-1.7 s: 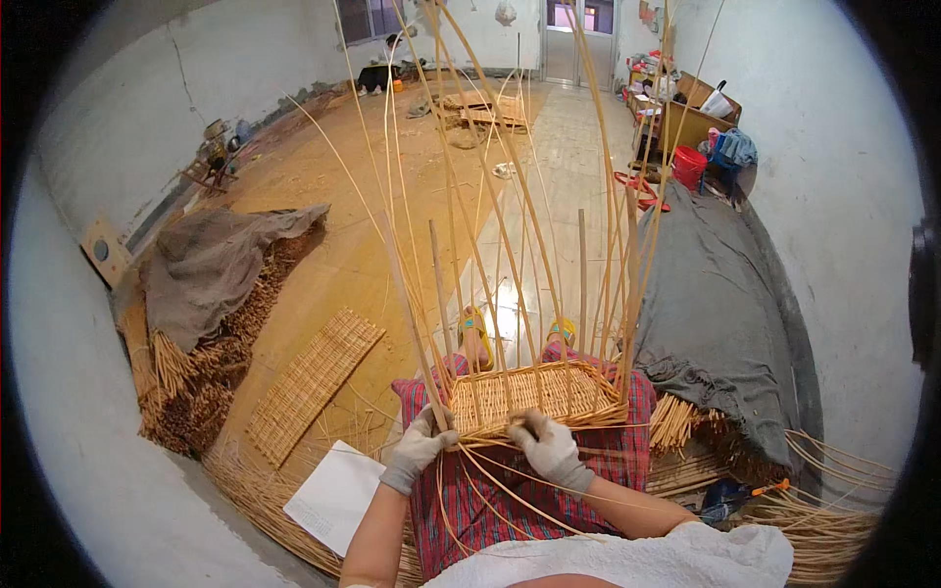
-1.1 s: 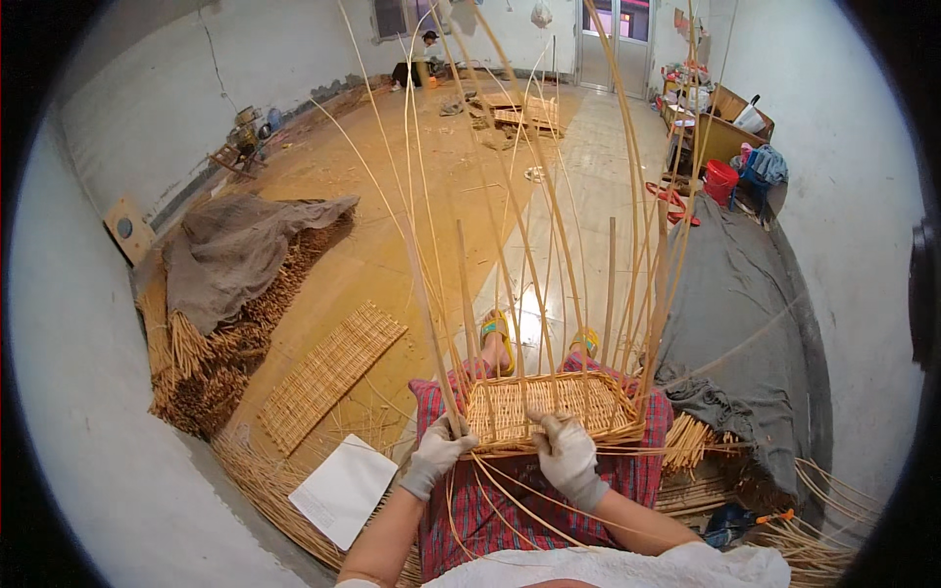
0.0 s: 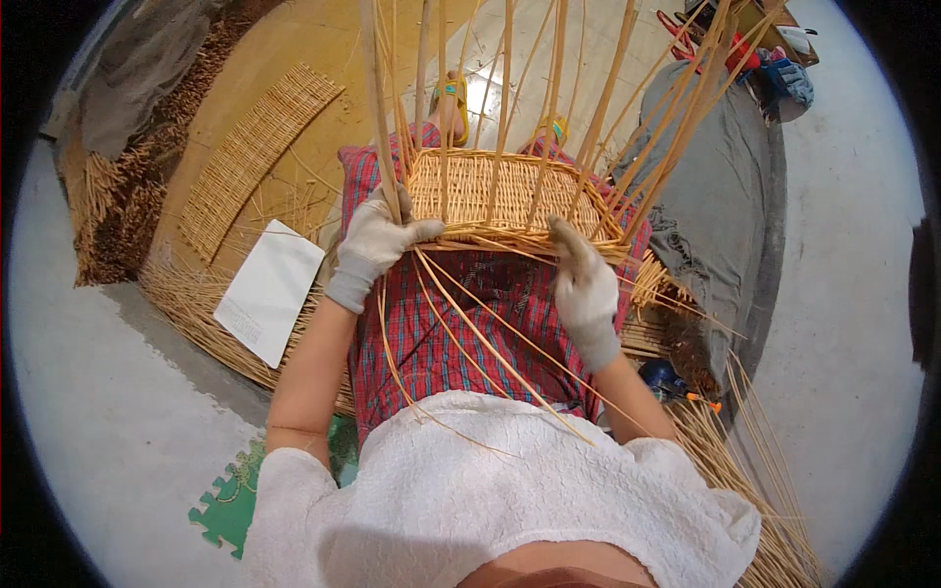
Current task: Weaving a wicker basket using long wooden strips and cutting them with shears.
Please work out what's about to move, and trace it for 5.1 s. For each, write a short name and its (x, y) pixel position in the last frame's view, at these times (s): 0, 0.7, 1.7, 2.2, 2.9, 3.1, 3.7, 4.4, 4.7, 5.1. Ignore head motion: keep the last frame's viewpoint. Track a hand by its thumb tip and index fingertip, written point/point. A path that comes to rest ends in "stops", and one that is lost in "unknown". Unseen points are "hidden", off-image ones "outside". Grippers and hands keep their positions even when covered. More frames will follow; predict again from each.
red-handled pruning shears: hidden hidden hidden hidden hidden hidden (568, 321) (551, 323) (589, 322) (653, 318)
left hand: (437, 225)/(411, 212) (437, 223)/(404, 207) (438, 216)/(395, 193) (479, 239)/(497, 184) (474, 210)/(500, 172) (475, 210)/(505, 179) (504, 224)/(521, 190) (501, 233)/(538, 206) (529, 236)/(561, 213) (572, 297)/(585, 292)
right hand: (562, 247)/(558, 219) (536, 144)/(549, 102) (536, 117)/(540, 39) (544, 251)/(592, 197) (501, 217)/(540, 180) (503, 223)/(535, 195) (576, 346)/(585, 345) (539, 326)/(572, 341) (536, 367)/(545, 361) (634, 312)/(661, 301)

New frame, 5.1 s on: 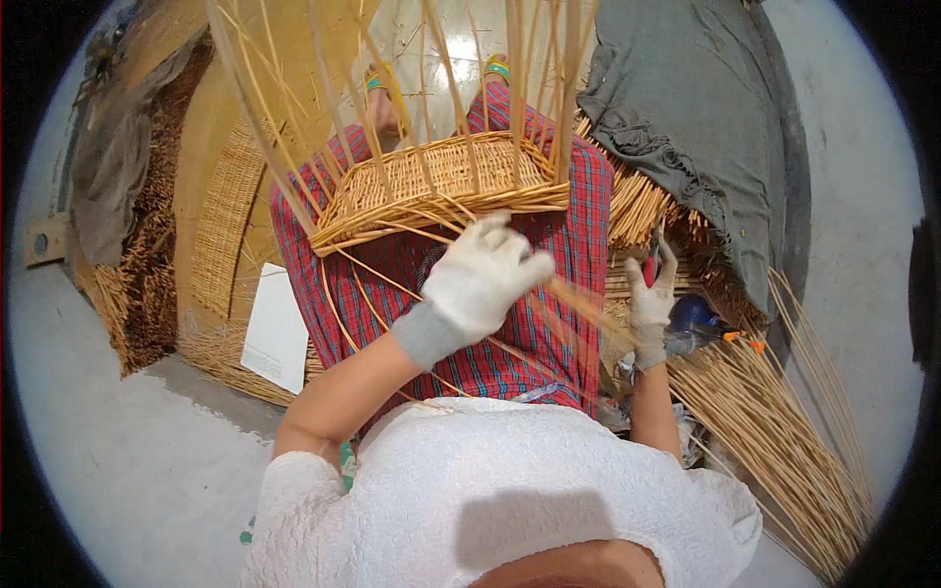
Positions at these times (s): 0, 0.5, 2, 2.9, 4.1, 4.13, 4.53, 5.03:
wicker basket with upright stakes: (438, 185) (438, 185) (438, 185) (438, 185) (438, 185) (438, 185) (445, 186) (483, 179)
red-handled pruning shears: (651, 265) (493, 219) (458, 244) (392, 252) (457, 261) (463, 260) (536, 264) (530, 243)
bunch of wicker strip ends: (566, 297) (498, 345) (484, 345) (403, 387) (207, 394) (212, 388) hidden hidden
left hand: (515, 281)/(530, 272) (475, 337)/(492, 321) (488, 353)/(500, 335) (420, 410)/(410, 391) (199, 400)/(211, 385) (220, 409)/(224, 403) (330, 232)/(328, 206) (526, 110)/(520, 123)
right hand: (625, 263)/(659, 240) (500, 253)/(520, 203) (475, 277)/(481, 225) (421, 282)/(409, 225) (470, 293)/(457, 241) (470, 293)/(461, 242) (532, 265)/(501, 266) (520, 231)/(490, 252)

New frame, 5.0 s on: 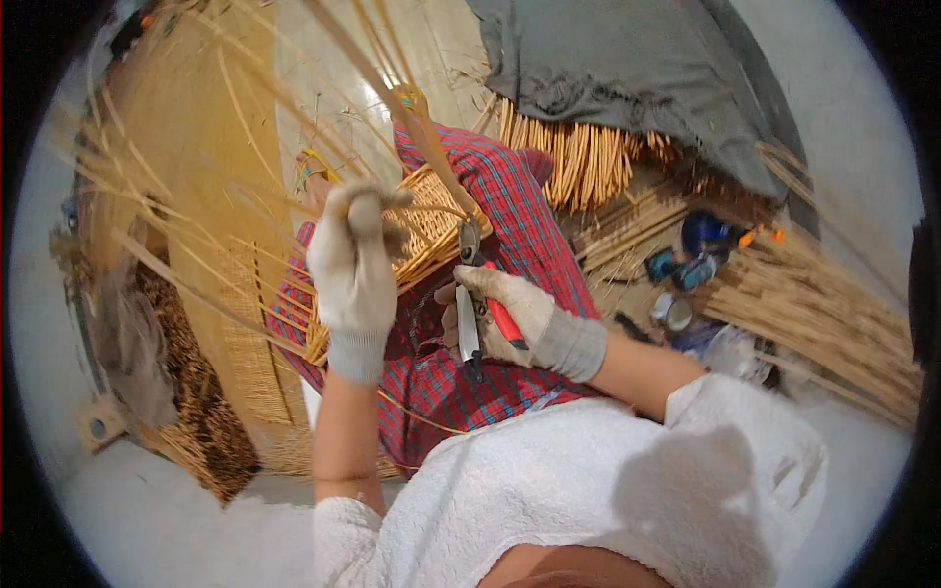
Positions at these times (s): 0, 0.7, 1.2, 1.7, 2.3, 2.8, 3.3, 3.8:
wicker basket with upright stakes: (412, 235) (375, 257) (349, 257) (417, 310) (350, 297) (389, 349) (384, 288) (365, 291)
red-handled pruning shears: (475, 276) (571, 243) (588, 232) (566, 199) (458, 245) (537, 118) (529, 216) (499, 250)
long thin wicker strip: (419, 209) (497, 104) (540, 55) stops
left hand: (372, 191)/(390, 191) (479, 236)/(462, 198) (390, 222)/(379, 198) (438, 423)/(439, 399) (446, 343)/(403, 300) (407, 462)/(400, 444) (347, 370)/(325, 349) (445, 327)/(445, 291)
right hand: (459, 272)/(444, 301) (541, 259)/(550, 235) (574, 241)/(583, 235) (553, 215)/(534, 204) (449, 298)/(427, 259) (518, 149)/(510, 122) (510, 230)/(510, 216) (478, 273)/(490, 230)

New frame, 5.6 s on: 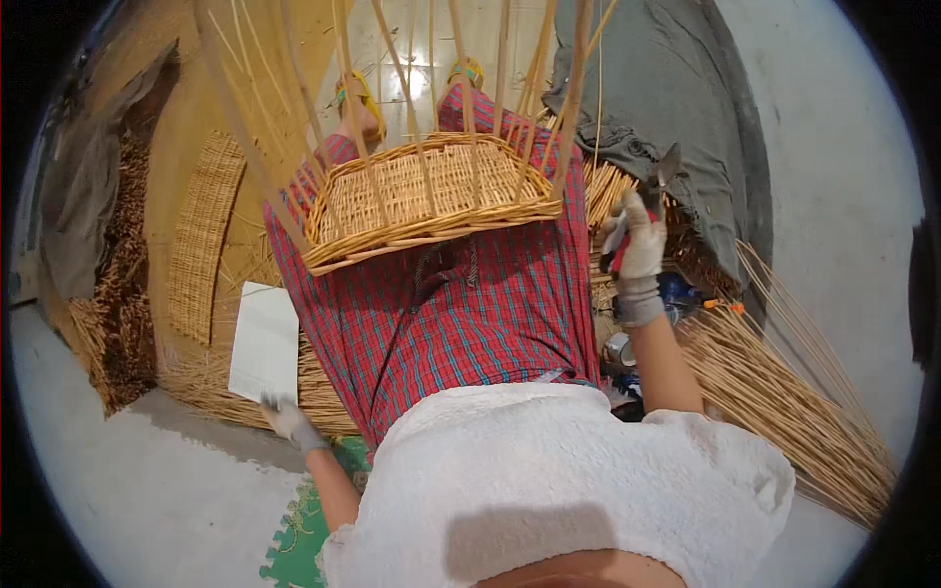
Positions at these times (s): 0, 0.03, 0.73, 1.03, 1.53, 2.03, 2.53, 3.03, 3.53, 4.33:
wicker basket with upright stakes: (429, 197) (429, 197) (393, 189) (446, 218) (527, 129) (440, 179) (448, 181) stops
red-handled pruning shears: (647, 197) (659, 203) (620, 206) (632, 144) (721, 175) (576, 178) (554, 270) (505, 231) (498, 243) (608, 223)
pair of thin wicker offcuts: hidden hidden hidden hidden hidden (495, 226) (521, 276) (494, 290) (515, 300) hidden
left hand: (275, 400)/(266, 396) (280, 362)/(269, 352) (524, 196)/(518, 169) (521, 312)/(515, 251) (429, 198)/(430, 163) (365, 236)/(363, 207) (494, 282)/(519, 262) (509, 347)/(535, 339) (533, 348)/(554, 331) (275, 308)/(269, 291)
right hand: (631, 199)/(628, 198) (642, 207)/(635, 207) (604, 198)/(599, 194) (613, 154)/(609, 148) (686, 174)/(685, 149) (562, 174)/(555, 162) (538, 317)/(536, 286) (532, 254)/(534, 197) (527, 248)/(522, 205) (594, 233)/(605, 228)

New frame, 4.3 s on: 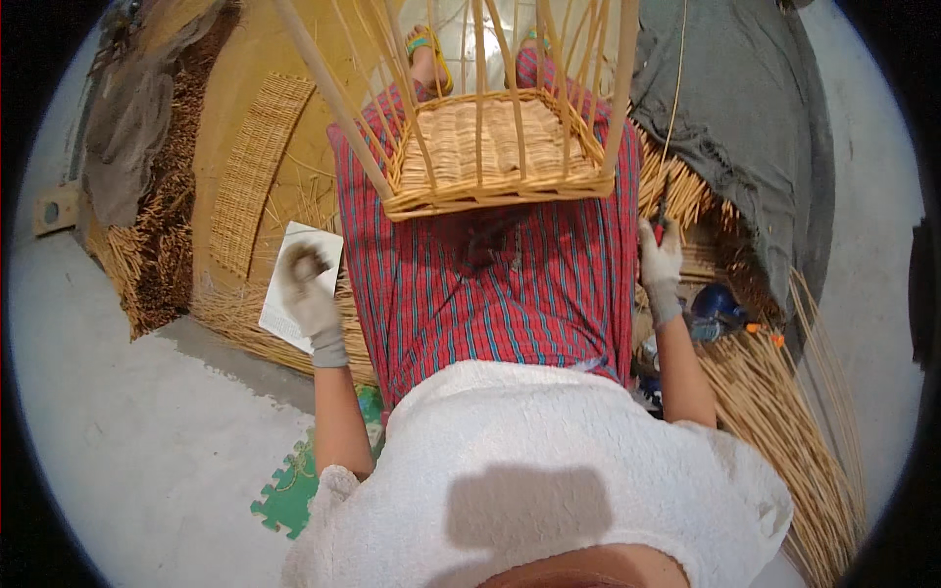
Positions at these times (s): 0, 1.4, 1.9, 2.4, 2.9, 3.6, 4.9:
wicker basket with upright stakes: (497, 150) (484, 150) (489, 151) (483, 151) (491, 148) (500, 154) (471, 144)
long thin wicker strip: (678, 81) (678, 81) (678, 81) (678, 81) (678, 81) (678, 81) (695, 118)
left hand: (308, 260)/(305, 243) (557, 157)/(570, 170) (565, 174)/(571, 172) (542, 152)/(546, 132) (541, 156)/(547, 136) (486, 150)/(500, 145) (540, 207)/(550, 161)
right hand: (644, 222)/(658, 219) (597, 111)/(604, 93) (643, 69)/(656, 43) (552, 112)/(556, 106) (600, 95)/(577, 16) (513, 85)/(492, 69) (669, 187)/(653, 182)

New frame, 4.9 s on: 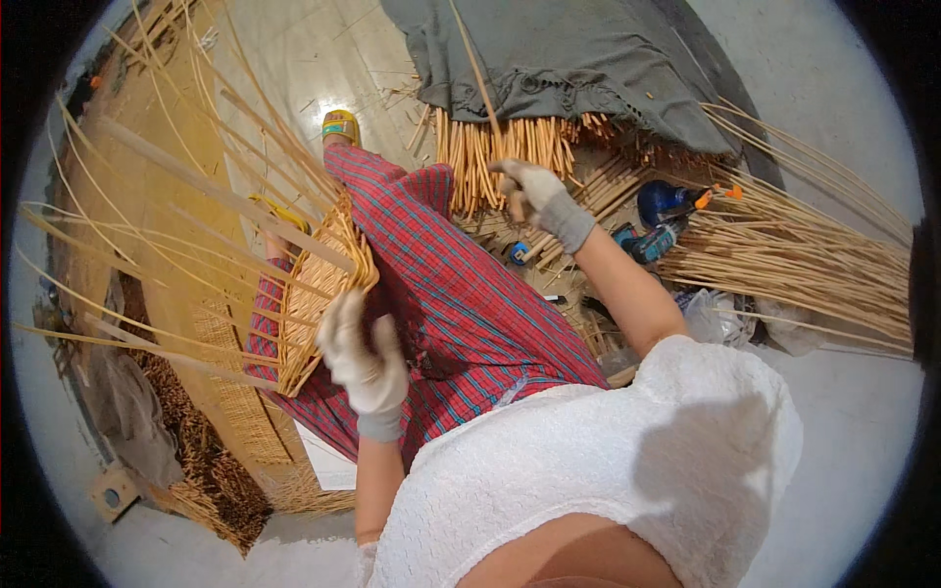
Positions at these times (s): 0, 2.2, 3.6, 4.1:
long thin wicker strip: (479, 81) (359, 414) hidden hidden
long wicker rod: hidden hidden (552, 237) (498, 233)
right hand: (505, 168)/(493, 172) (494, 195)/(497, 190) (523, 122)/(517, 136) (500, 229)/(504, 230)

